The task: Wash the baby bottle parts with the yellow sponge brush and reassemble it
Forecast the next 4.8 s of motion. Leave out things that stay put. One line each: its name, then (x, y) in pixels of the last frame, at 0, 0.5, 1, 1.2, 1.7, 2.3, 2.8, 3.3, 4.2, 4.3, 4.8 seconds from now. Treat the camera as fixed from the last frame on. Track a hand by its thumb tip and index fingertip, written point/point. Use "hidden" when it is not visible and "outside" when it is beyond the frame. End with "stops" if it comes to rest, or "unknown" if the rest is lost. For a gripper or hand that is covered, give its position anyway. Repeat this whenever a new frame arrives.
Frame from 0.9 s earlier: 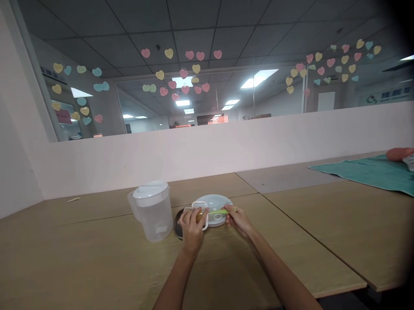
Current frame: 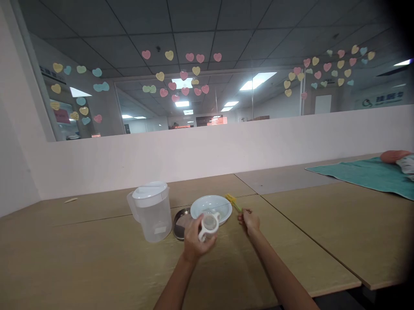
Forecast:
clear baby bottle with white handles: (206, 228) (224, 237) stops
clear silicone nipple: hidden hidden hidden hidden hidden hidden hidden hidden (203, 221) (203, 221) (204, 213)
left hand: (214, 233)/(202, 215) (230, 244)/(222, 221) (207, 220)/(208, 217) (210, 221)/(209, 220) (211, 221)/(210, 223) (209, 219)/(212, 221) (209, 215)/(210, 219) (212, 216)/(212, 222) (211, 221)/(206, 222) (210, 220)/(206, 221) (207, 216)/(204, 209)

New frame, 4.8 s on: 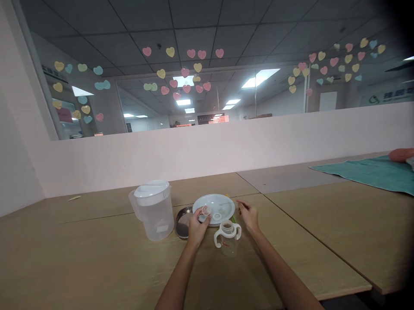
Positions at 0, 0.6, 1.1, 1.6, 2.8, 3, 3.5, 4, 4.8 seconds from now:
thin wire straw brush: (228, 203) (225, 206) (223, 206) (223, 207) (220, 208) (220, 207) (217, 211) (219, 210) (223, 209)
left hand: (209, 215)/(206, 208) (203, 213)/(204, 209) (205, 214)/(205, 210) (204, 214)/(206, 211) (205, 215)/(207, 212) (206, 214)/(209, 210) (213, 213)/(215, 211) (217, 215)/(220, 212) (213, 215)/(215, 214)
right hand: (239, 202)/(236, 201) (241, 196)/(237, 202) (241, 196)/(237, 202) (241, 197)/(236, 202) (236, 203)/(231, 207) (236, 202)/(232, 206) (228, 207)/(224, 211) (221, 213)/(215, 217) (231, 203)/(227, 208)

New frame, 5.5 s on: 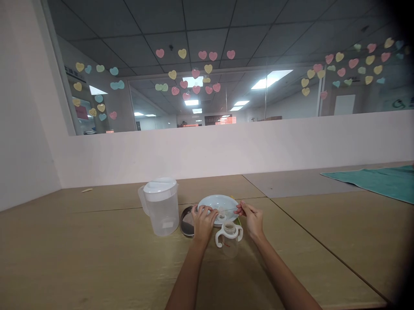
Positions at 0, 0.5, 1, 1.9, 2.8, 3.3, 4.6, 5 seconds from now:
thin plastic bottle straw: hidden hidden hidden (209, 212) (214, 213) (213, 207) hidden (192, 225)
left hand: (217, 213)/(218, 213) (215, 215)/(217, 214) (221, 217)/(222, 214) (205, 213)/(209, 211) (212, 214)/(215, 218) (212, 208)/(215, 208) (200, 212)/(201, 211) (225, 211)/(226, 208)
right hand: (241, 202)/(238, 207) (238, 204)/(234, 210) (236, 205)/(232, 209) (249, 202)/(244, 204) (239, 207)/(237, 210) (239, 207)/(236, 210) (241, 207)/(238, 207) (247, 206)/(242, 209)

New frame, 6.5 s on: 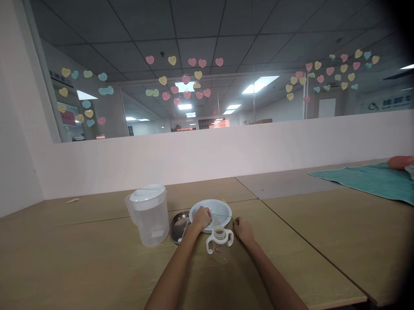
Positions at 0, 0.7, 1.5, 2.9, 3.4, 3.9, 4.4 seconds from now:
yellow sponge brush with green handle: (232, 220) (231, 216) (217, 214) (214, 221) (217, 212) stops
clear plastic bottle cap: hidden (196, 208) (195, 222) (201, 220) (179, 222) (181, 223) (181, 224)
left hand: (213, 217)/(210, 216) (197, 212)/(196, 205) (193, 224)/(194, 214) (198, 227)/(199, 219) (175, 226)/(182, 210) (176, 232)/(182, 217) (176, 233)/(183, 218)
right hand: (236, 223)/(234, 224) (239, 221)/(235, 223) (235, 211)/(234, 218) (231, 214)/(232, 223) (236, 212)/(235, 216) stops

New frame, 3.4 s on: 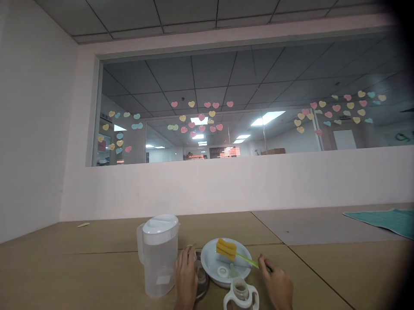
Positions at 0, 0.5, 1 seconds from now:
left hand: (187, 267)/(195, 246) (187, 277)/(194, 256) (187, 279)/(196, 258)

